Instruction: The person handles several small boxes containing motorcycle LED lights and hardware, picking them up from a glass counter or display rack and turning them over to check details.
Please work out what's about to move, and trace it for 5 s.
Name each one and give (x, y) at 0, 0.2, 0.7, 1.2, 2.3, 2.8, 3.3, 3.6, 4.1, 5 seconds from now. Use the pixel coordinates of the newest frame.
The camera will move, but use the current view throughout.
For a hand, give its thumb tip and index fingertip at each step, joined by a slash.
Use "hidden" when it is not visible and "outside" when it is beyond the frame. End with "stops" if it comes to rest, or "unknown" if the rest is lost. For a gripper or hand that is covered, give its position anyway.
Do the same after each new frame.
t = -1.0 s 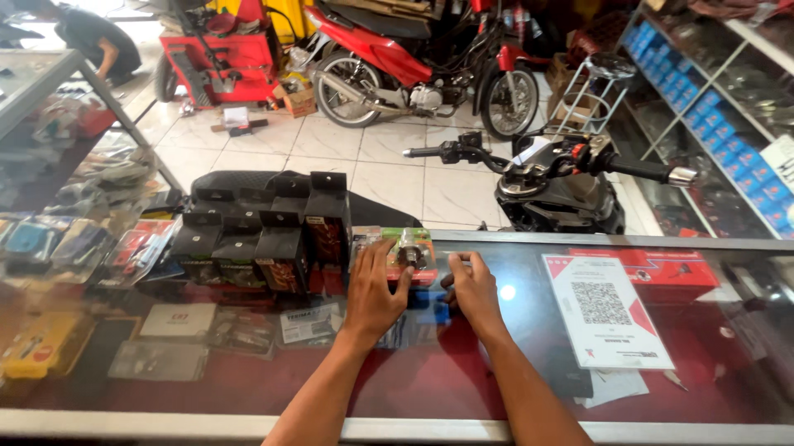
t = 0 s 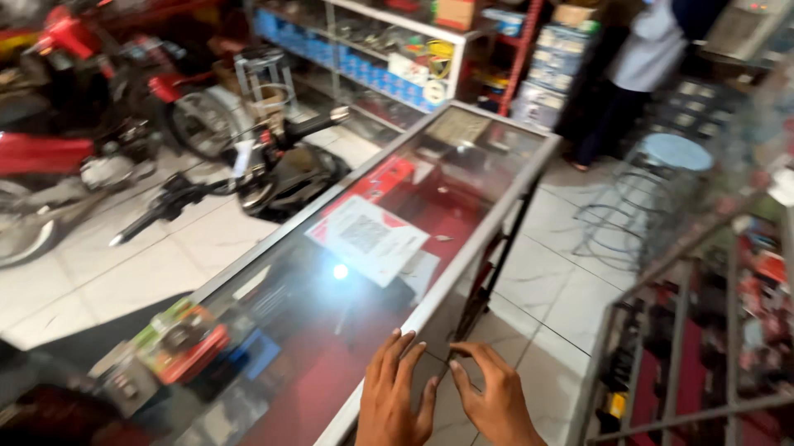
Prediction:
left hand: (431, 379)/(421, 342) (477, 374)/(473, 339) (643, 412)/(648, 377) outside outside outside outside outside unknown
right hand: (453, 364)/(455, 344) (501, 367)/(502, 350) (686, 409)/(689, 393) outside outside outside outside outside outside outside

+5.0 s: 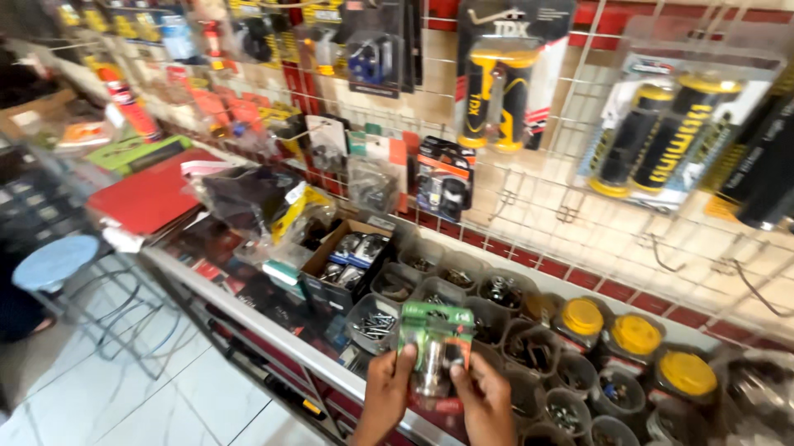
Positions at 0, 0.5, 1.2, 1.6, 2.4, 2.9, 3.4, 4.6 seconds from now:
green LED bulb blister pack: (433, 354) (385, 434) outside outside hidden hidden hidden hidden
left hand: (411, 347)/(421, 371) (358, 436)/outside outside outside unknown
right hand: (454, 365)/(448, 346) (411, 438)/(401, 414) outside outside outside unknown

